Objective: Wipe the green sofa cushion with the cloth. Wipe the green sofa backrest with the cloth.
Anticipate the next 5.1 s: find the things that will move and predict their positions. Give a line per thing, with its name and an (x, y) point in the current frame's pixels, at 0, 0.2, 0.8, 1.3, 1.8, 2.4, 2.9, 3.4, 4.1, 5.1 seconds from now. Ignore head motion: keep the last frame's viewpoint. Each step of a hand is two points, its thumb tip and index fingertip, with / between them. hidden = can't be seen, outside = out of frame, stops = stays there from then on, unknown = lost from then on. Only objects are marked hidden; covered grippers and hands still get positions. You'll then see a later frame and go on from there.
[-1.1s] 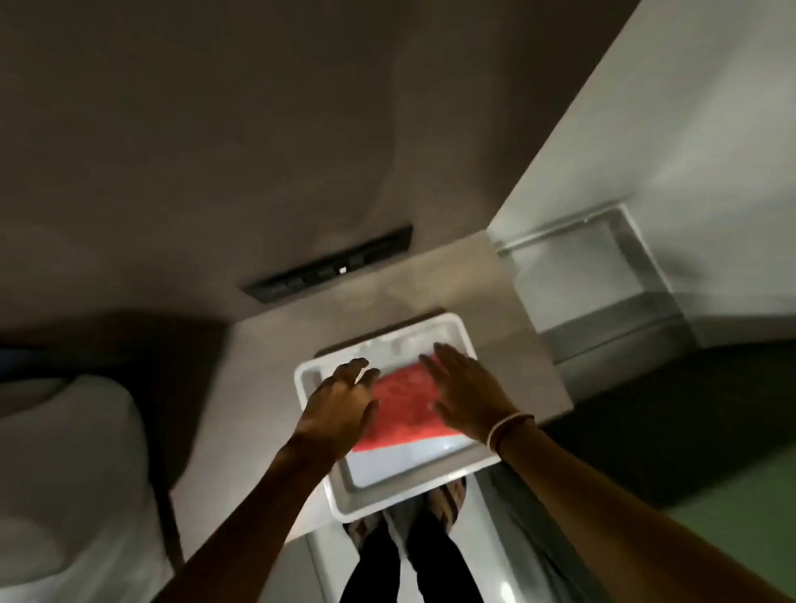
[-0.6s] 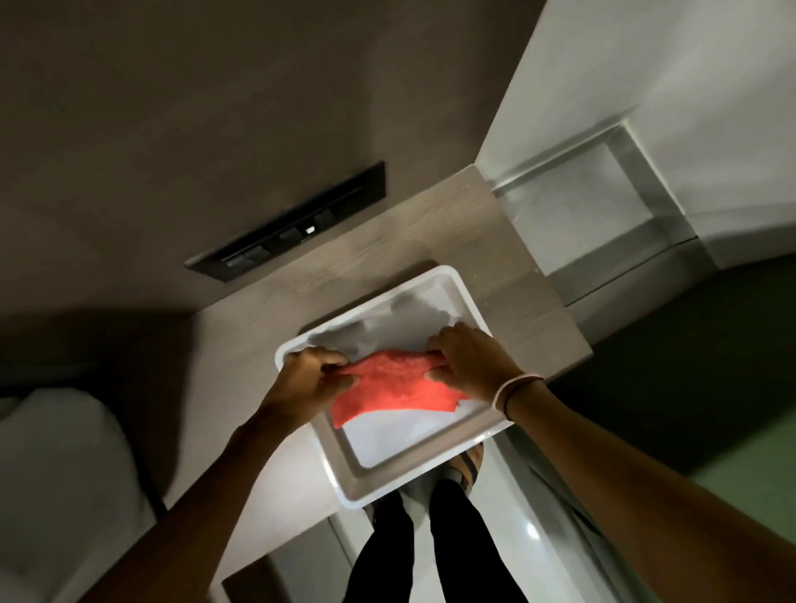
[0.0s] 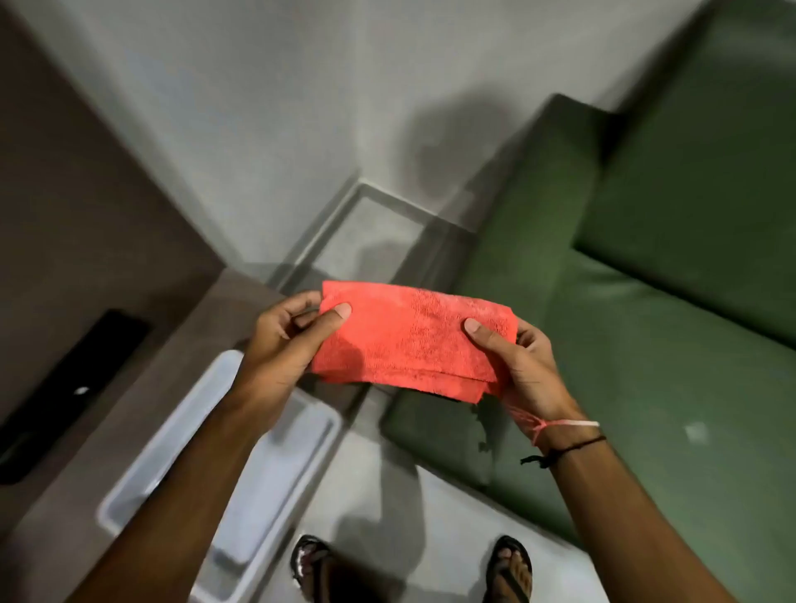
red cloth: (413, 339) (602, 415) (722, 470) (752, 474) (778, 521) outside outside outside outside outside
left hand: (353, 311)/(350, 312) (552, 388)/(547, 388) (603, 383)/(606, 353) (598, 375)/(607, 344) (708, 423)/(702, 387) outside outside outside outside (795, 141)/outside
right hand: (465, 328)/(460, 323) (638, 405)/(633, 398) (710, 440)/(764, 455) (732, 461)/(746, 434) (750, 515)/(764, 477) outside outside outside outside outside

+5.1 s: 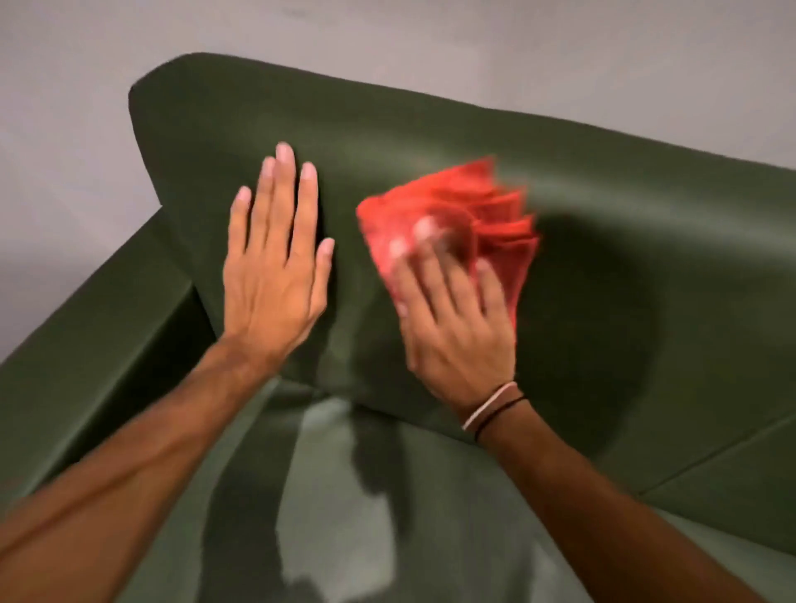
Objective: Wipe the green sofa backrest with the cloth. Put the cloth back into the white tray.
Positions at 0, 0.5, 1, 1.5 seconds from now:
red cloth: (450, 242) (469, 232) (452, 464) outside
left hand: (319, 238)/(295, 169) (324, 237)/(307, 166) (264, 347)/(254, 292) outside
right hand: (414, 296)/(406, 238) (412, 289)/(414, 231) (467, 483)/(421, 463) outside

